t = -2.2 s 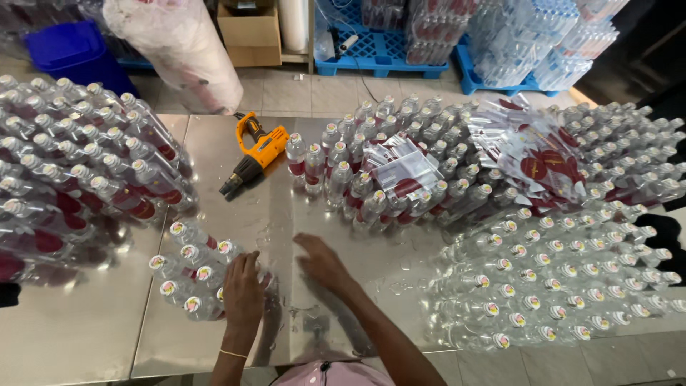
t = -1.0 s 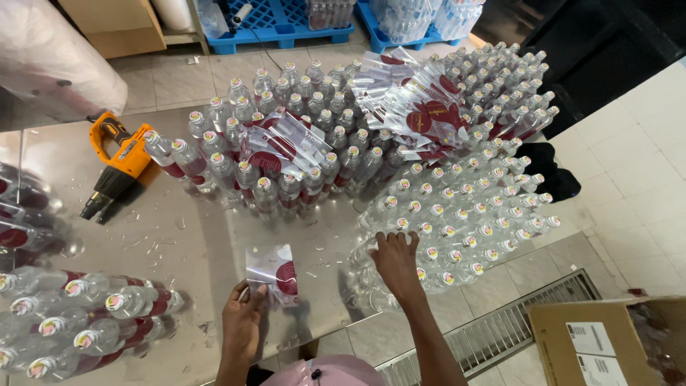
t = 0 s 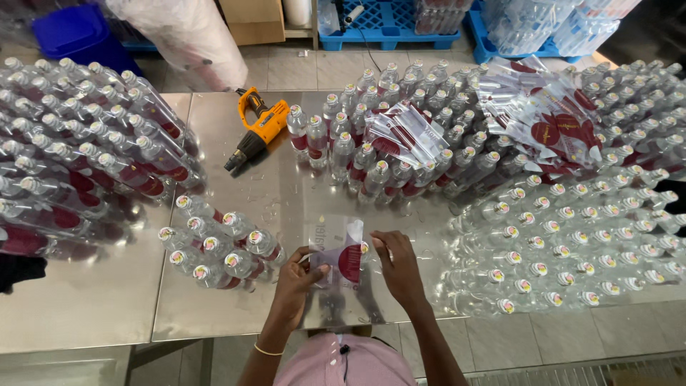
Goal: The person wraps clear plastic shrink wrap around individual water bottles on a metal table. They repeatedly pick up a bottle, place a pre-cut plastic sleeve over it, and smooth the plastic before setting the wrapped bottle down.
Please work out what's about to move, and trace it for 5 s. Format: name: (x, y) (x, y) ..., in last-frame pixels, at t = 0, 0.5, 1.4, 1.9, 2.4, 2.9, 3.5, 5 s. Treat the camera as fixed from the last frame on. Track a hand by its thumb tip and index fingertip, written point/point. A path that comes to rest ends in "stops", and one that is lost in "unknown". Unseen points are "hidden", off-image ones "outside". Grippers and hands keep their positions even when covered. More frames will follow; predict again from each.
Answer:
clear water bottle with white cap: (361, 257) (361, 257) (361, 257) (361, 257) (361, 257) (361, 257) (363, 255) (343, 261)
clear and maroon plastic sleeve: (336, 251) (342, 268) (397, 277) (361, 245) (368, 230) (369, 239) (365, 257) (344, 267)
left hand: (330, 268)/(322, 249) (313, 251)/(332, 242) (399, 290)/(386, 278) (367, 249)/(346, 232) (376, 241)/(352, 221) (348, 251)/(344, 240) (364, 270)/(348, 242) (348, 258)/(341, 244)
right hand: (374, 243)/(368, 234) (357, 278)/(354, 275) (408, 273)/(400, 258) (377, 253)/(385, 236) (379, 235)/(381, 221) (380, 240)/(377, 228) (369, 266)/(374, 244) (337, 272)/(337, 258)

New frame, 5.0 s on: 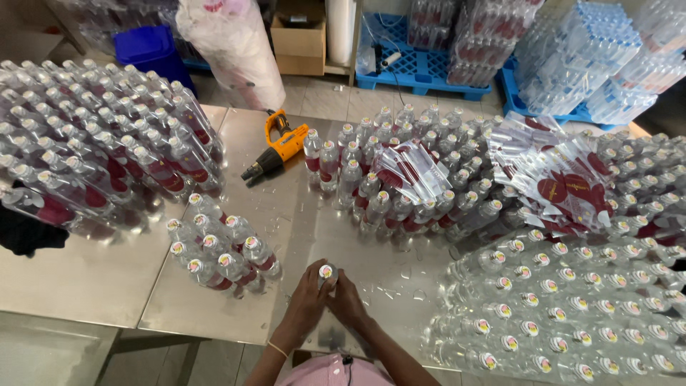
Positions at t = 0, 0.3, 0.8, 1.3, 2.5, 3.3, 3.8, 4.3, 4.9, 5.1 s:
clear water bottle with white cap: (327, 280) (293, 281) (258, 278) stops
clear and maroon plastic sleeve: (327, 286) (297, 288) (266, 283) stops
clear water bottle with white cap: hidden hidden hidden (463, 318) (347, 281) stops
clear and maroon plastic sleeve: hidden hidden hidden hidden hidden (421, 168) (388, 272) (356, 257) (346, 262) (348, 267)
left hand: (329, 276)/(327, 263) (295, 293)/(299, 269) (266, 280)/(247, 260) (290, 274)/(274, 253) (341, 302)/(326, 271) (320, 294)/(298, 267) (382, 283)/(379, 244) (366, 263)/(355, 252) (324, 265)/(328, 255) (332, 275)/(328, 260)
right hand: (321, 291)/(323, 277) (288, 292)/(290, 273) (269, 298)/(273, 271) (461, 322)/(467, 309) (377, 233)/(370, 233) (439, 193)/(439, 188) (394, 249)/(387, 237) (365, 275)/(377, 251) (359, 265)/(359, 250) (361, 268)/(358, 254)

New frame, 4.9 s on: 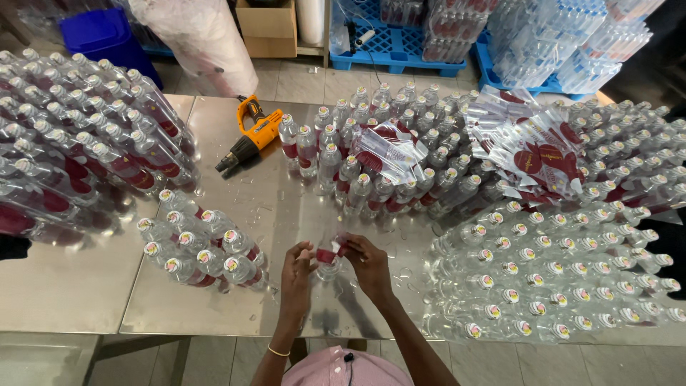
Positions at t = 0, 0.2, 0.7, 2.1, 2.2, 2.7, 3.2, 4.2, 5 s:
clear water bottle with white cap: (327, 269) (327, 269) (327, 269) (333, 269) (333, 266) (330, 268) (328, 268) (265, 251) (263, 252)
clear and maroon plastic sleeve: (330, 249) (332, 253) (337, 258) (338, 274) (337, 272) (332, 277) (328, 276) (271, 254) (269, 258)
left hand: (307, 254)/(311, 243) (317, 264)/(312, 248) (313, 267)/(310, 255) (339, 289)/(315, 260) (340, 285)/(314, 258) (336, 284)/(313, 260) (345, 274)/(319, 245) (264, 244)/(247, 246) (322, 274)/(314, 250)
right hand: (343, 250)/(342, 236) (345, 254)/(341, 240) (348, 262)/(343, 252) (337, 280)/(341, 265) (335, 280)/(339, 265) (329, 279)/(339, 259) (329, 272)/(330, 259) (447, 234)/(454, 211) (338, 250)/(345, 244)

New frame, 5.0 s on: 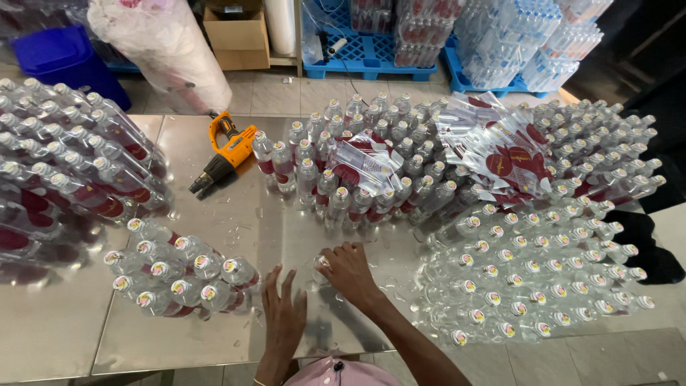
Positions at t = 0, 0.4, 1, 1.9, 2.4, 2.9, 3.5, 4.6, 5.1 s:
clear and maroon plastic sleeve: (364, 164) (362, 160) (323, 220) (310, 265) (329, 251) (337, 244) (341, 262) (328, 255) (328, 260)
left hand: (303, 294)/(294, 270) (294, 309)/(286, 286) (300, 268)/(294, 241) (324, 268)/(309, 251) (298, 253)/(310, 254) (306, 265)/(309, 263) (314, 268)/(312, 262) (310, 259)/(307, 252) (311, 259)/(306, 255)
right hand: (318, 267)/(325, 260) (354, 191)/(352, 173) (352, 223)/(350, 218) (325, 270)/(332, 251) (337, 253)/(340, 239) (338, 254)/(337, 246) (339, 263)/(339, 257) (338, 259)/(342, 246) (339, 262)/(339, 254)

